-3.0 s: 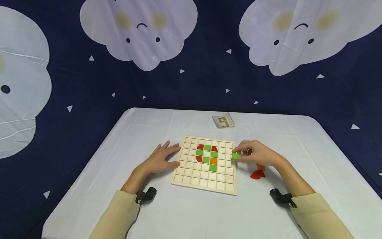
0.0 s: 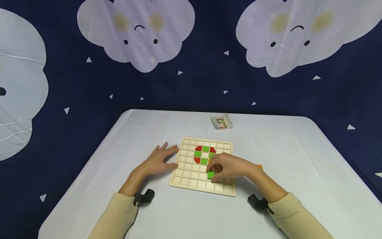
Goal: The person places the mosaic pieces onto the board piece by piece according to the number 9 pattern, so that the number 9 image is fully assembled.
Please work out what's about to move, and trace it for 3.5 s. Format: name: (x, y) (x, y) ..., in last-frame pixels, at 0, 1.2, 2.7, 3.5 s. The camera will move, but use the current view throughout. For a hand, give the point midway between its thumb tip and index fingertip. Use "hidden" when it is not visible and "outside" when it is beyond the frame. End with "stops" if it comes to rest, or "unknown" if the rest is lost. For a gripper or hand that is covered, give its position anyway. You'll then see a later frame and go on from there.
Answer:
right hand: (211, 178) (213, 172) (238, 166) (252, 172)

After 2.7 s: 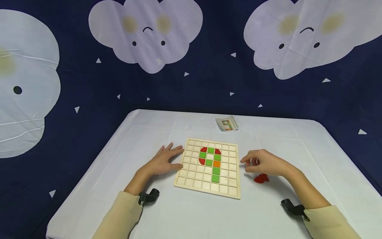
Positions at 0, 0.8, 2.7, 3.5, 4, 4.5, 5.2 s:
red quarter-circle mosaic tile: (264, 177) (264, 177) (258, 170) (253, 168) (249, 166) (244, 166) (233, 167)
right hand: (243, 168) (258, 175) (257, 172) (252, 169) (248, 168) (242, 167) (232, 169)

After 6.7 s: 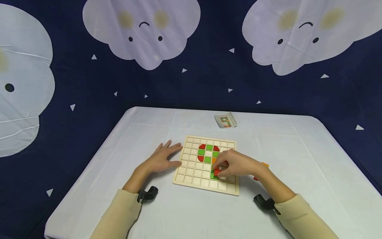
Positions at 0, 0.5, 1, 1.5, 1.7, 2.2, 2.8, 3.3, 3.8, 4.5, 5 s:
red quarter-circle mosaic tile: (217, 173) (214, 179) (213, 183) stops
right hand: (216, 175) (213, 181) (211, 186) (211, 185) (211, 185) (215, 179) (229, 173) (242, 168) (253, 164) (264, 167) (265, 167)

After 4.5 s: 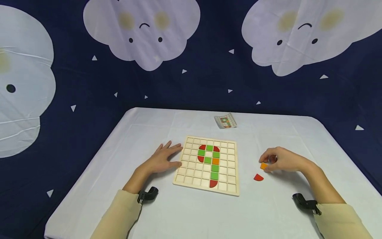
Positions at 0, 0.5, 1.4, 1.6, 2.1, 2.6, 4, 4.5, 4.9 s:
orange square mosaic tile: (264, 166) (265, 166) (253, 161) (250, 162) (243, 161) (236, 161) (217, 163) (212, 166) (207, 170)
right hand: (263, 167) (265, 168) (252, 163) (250, 163) (243, 163) (236, 162) (216, 165) (211, 168) (206, 172)

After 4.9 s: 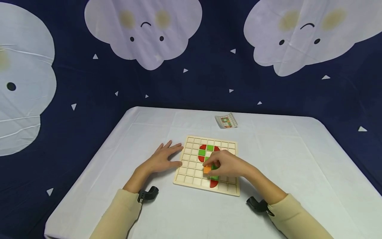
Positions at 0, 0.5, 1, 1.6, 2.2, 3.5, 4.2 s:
orange square mosaic tile: (207, 170) (205, 179) (205, 182) stops
right hand: (206, 172) (205, 180) (205, 184) (206, 179) (217, 169) (243, 167) (254, 173)

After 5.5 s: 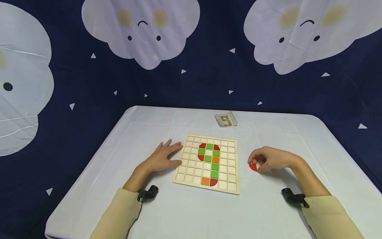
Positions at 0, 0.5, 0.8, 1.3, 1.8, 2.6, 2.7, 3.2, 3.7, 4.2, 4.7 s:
red quarter-circle mosaic tile: (253, 167) (252, 167) (249, 165) (244, 162) (239, 159) (231, 159) (229, 159) (222, 159) (217, 159) (212, 158) (205, 160)
right hand: (255, 168) (253, 169) (252, 167) (246, 164) (239, 161) (231, 160) (230, 160) (223, 160) (217, 160) (212, 161) (205, 161)

